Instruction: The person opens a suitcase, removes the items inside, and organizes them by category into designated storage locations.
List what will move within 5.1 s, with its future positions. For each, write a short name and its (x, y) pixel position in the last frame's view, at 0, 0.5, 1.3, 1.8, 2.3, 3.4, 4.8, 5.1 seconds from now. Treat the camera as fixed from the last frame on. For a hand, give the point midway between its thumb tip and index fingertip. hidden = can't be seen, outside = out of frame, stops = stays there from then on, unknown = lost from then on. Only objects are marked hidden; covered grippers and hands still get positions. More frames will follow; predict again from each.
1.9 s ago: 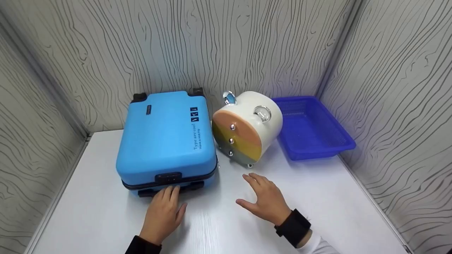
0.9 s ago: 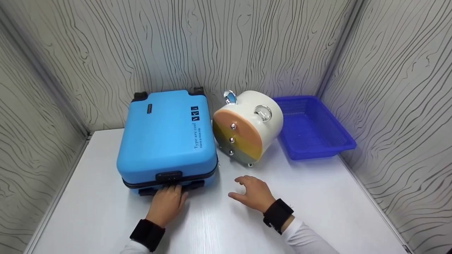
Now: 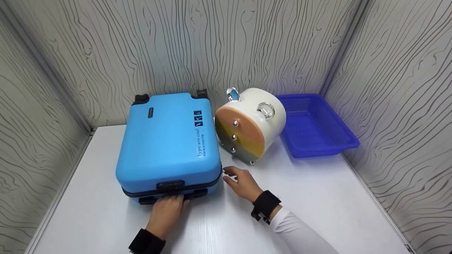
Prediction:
left hand: (189, 208) (186, 209) (182, 209) (182, 209) (182, 208) (192, 206) (169, 210) (154, 211)
right hand: (229, 180) (226, 179) (225, 196) (206, 204) (195, 206) (200, 172) unknown

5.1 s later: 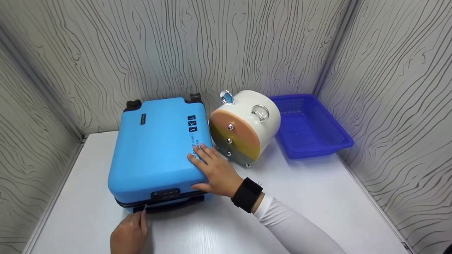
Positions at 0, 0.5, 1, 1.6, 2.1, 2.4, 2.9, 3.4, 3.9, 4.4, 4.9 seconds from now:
blue hard-shell suitcase: (160, 150) (161, 150) (160, 151) (160, 150) (160, 150) (160, 150) (160, 151) (160, 152) (153, 160) (147, 163) (149, 162)
left hand: (149, 220) (125, 223) (113, 211) (117, 188) (119, 178) (119, 171) (128, 150) (126, 158) (117, 176) (115, 180) (101, 148)

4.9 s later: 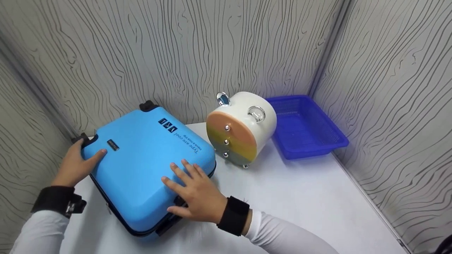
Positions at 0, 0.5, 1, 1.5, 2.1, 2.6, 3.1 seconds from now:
left hand: (97, 151) (95, 151) (82, 167) (85, 188) (104, 201) (170, 226) (173, 219)
right hand: (171, 199) (170, 209) (182, 192) (193, 182) (205, 170) (192, 178) (192, 178)

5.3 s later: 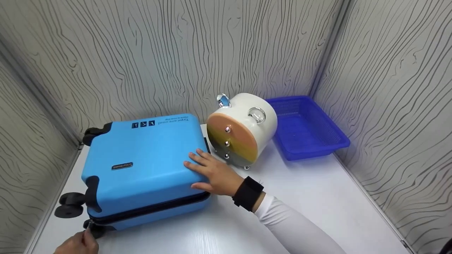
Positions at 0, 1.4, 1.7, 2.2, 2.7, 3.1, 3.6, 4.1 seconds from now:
left hand: (88, 241) (53, 210) (90, 190) (93, 202) (109, 219) (119, 219) (86, 157) (83, 163)
right hand: (194, 181) (193, 181) (190, 187) (195, 183) (204, 167) (209, 160) (181, 189) (175, 203)

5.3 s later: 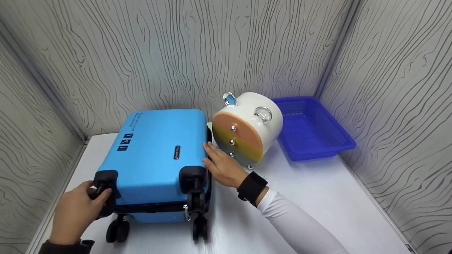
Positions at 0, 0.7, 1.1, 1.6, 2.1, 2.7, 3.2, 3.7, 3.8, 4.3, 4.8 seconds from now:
left hand: (106, 193) (113, 185) (123, 183) (192, 226) (199, 222) (198, 220) (197, 220) (200, 217) (197, 217) (191, 224) (156, 231)
right hand: (209, 158) (195, 175) (201, 169) (201, 170) unknown

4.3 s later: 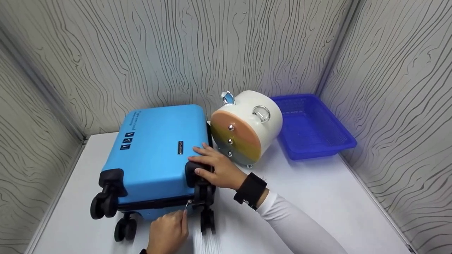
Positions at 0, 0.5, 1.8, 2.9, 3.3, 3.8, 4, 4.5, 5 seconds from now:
left hand: (189, 225) (154, 232) (118, 232) (120, 217) (128, 213) (130, 207) (135, 210) (151, 220) (148, 226)

